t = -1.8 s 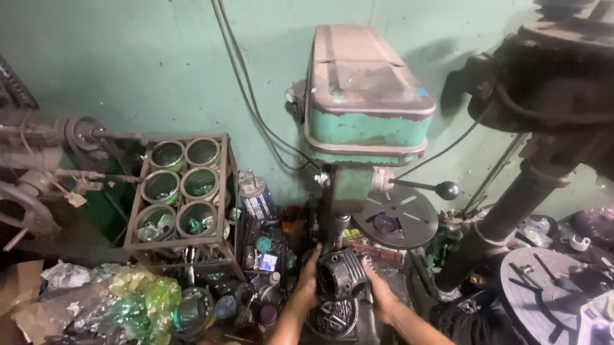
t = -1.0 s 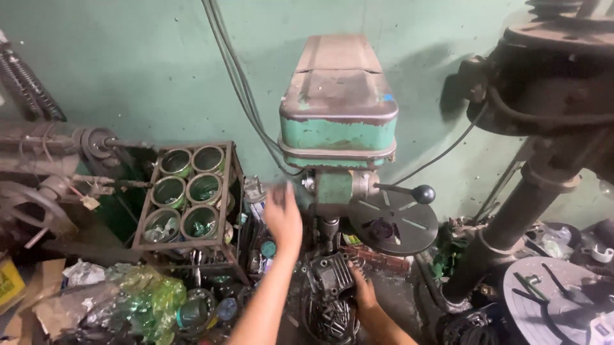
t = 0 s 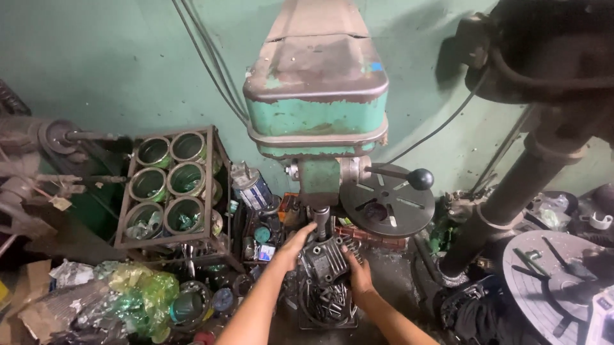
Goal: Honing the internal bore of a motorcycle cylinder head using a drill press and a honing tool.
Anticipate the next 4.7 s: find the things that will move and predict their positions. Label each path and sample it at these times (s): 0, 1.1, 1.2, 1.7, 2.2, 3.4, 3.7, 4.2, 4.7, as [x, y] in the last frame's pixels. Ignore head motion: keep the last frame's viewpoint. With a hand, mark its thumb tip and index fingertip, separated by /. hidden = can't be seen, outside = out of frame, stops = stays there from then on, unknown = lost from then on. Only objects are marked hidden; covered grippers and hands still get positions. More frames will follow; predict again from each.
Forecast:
finned metal cylinder head: [328, 261] [326, 262] [328, 261] [325, 261] [313, 258] [314, 255] [313, 258] [324, 262] [326, 263]
left hand: [318, 223]/[304, 230] [318, 225]/[300, 234] [318, 226]/[317, 238] [311, 237]/[293, 241] [387, 229]/[382, 214] [385, 225]/[374, 223] [383, 237]/[381, 222] [282, 259]/[267, 261] [293, 258]/[314, 255]

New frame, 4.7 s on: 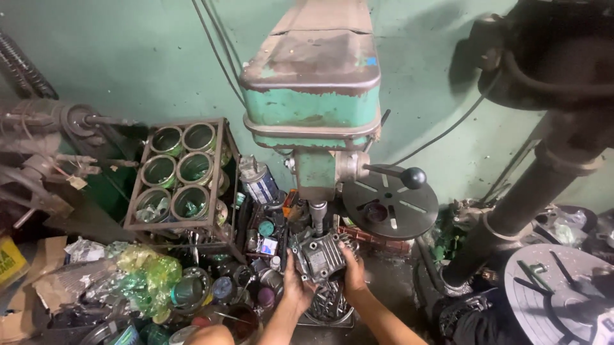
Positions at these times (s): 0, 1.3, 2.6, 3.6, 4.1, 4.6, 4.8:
left hand: [289, 249]/[310, 249] [316, 220]/[318, 239] [315, 217]/[305, 225] stops

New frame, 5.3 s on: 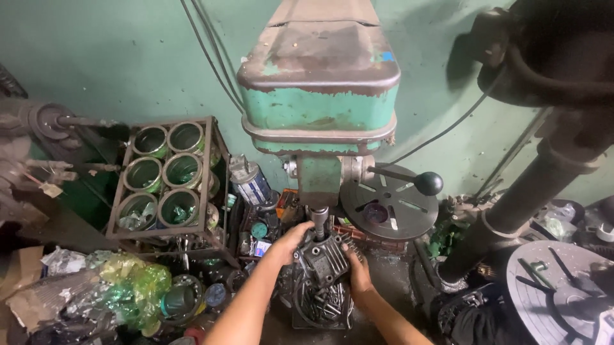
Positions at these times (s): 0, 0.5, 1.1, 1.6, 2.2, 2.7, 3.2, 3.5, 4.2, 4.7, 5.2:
right hand: [345, 247]/[356, 254] [344, 246]/[352, 252] [346, 245]/[350, 253] [348, 243]/[350, 250] [348, 242]/[352, 251] [347, 243]/[352, 251] [345, 243]/[338, 245] [346, 242]/[337, 243] [348, 242]/[347, 247] [347, 240]/[339, 243] [349, 243]/[353, 251]

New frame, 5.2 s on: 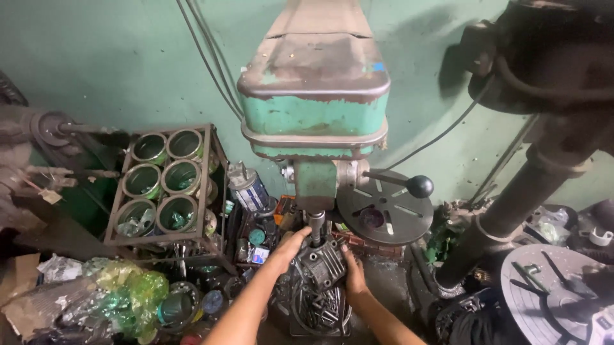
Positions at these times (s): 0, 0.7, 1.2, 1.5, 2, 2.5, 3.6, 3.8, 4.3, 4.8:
finned metal cylinder head: [322, 265] [302, 260] [305, 258] [306, 258] [299, 253] [319, 265] [321, 265] stops
left hand: [311, 226]/[297, 233] [376, 241]/[376, 226] [379, 230]/[369, 225] [377, 232]/[367, 226] [352, 246]/[353, 242] [289, 256]/[307, 255] [311, 225]/[299, 233] [325, 227]/[308, 234] [313, 227]/[304, 234] [313, 228]/[303, 236]
right hand: [344, 247]/[348, 256] [341, 253]/[348, 255] [342, 255]/[351, 258] [343, 255]/[350, 256] [343, 252]/[346, 252] [344, 247]/[340, 249] [345, 248]/[338, 251] [345, 247]/[333, 245] stops

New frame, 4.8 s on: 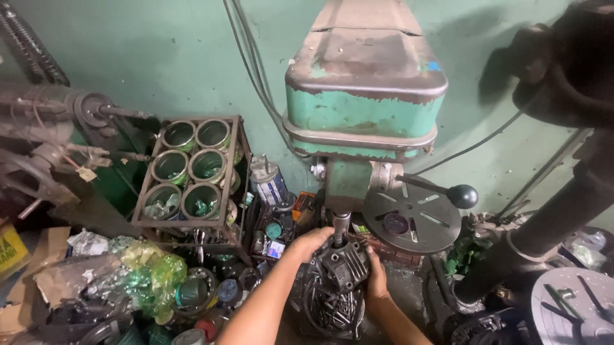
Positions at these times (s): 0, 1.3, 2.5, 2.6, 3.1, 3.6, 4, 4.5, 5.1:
finned metal cylinder head: [344, 265] [344, 265] [341, 268] [340, 268] [333, 265] [333, 264] [331, 262] [334, 256] [334, 256]
left hand: [337, 228]/[324, 235] [336, 226]/[323, 230] [324, 233]/[327, 242] [325, 233]/[317, 238] [321, 227]/[319, 233] [321, 225]/[318, 229] [318, 220]/[314, 224] [307, 213]/[295, 223] [318, 228]/[310, 209]
right hand: [369, 247]/[354, 247] [368, 248]/[350, 248] [367, 258]/[364, 262] [366, 259]/[364, 263] [360, 262]/[369, 266] [358, 261]/[371, 266] [353, 264]/[365, 253] [367, 259]/[371, 263] [385, 235]/[425, 215]

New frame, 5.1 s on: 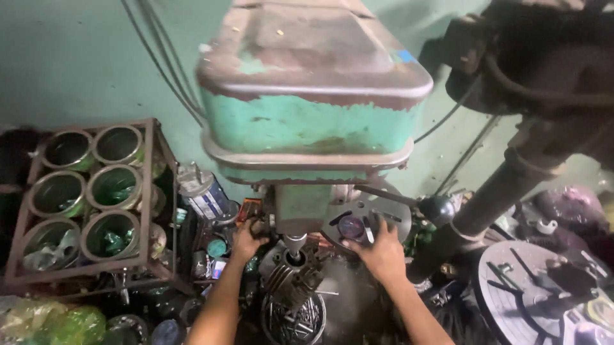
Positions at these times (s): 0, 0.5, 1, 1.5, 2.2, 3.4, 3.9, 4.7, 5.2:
small purple cup: [352, 228] [364, 242] [232, 332] [222, 258] [217, 260] [220, 269] [322, 305] [359, 228] [359, 228]
small brownish oil bottle: [259, 228] [238, 268] [177, 276] [179, 254] [184, 253] [176, 252] [215, 250] hidden hidden
left hand: [268, 240]/[256, 219] [242, 262]/[238, 258] [176, 297]/[173, 265] [164, 268]/[166, 243] [171, 258]/[173, 242] [172, 265]/[159, 241] [226, 254]/[214, 235] [274, 249]/[271, 254] [274, 247]/[271, 250]
right hand: [343, 244]/[380, 215] [354, 255]/[376, 237] outside/[238, 319] [215, 278]/[242, 243] [205, 277]/[228, 248] [203, 290]/[236, 257] [312, 339]/[330, 299] [314, 283]/[324, 263] [318, 275]/[317, 268]

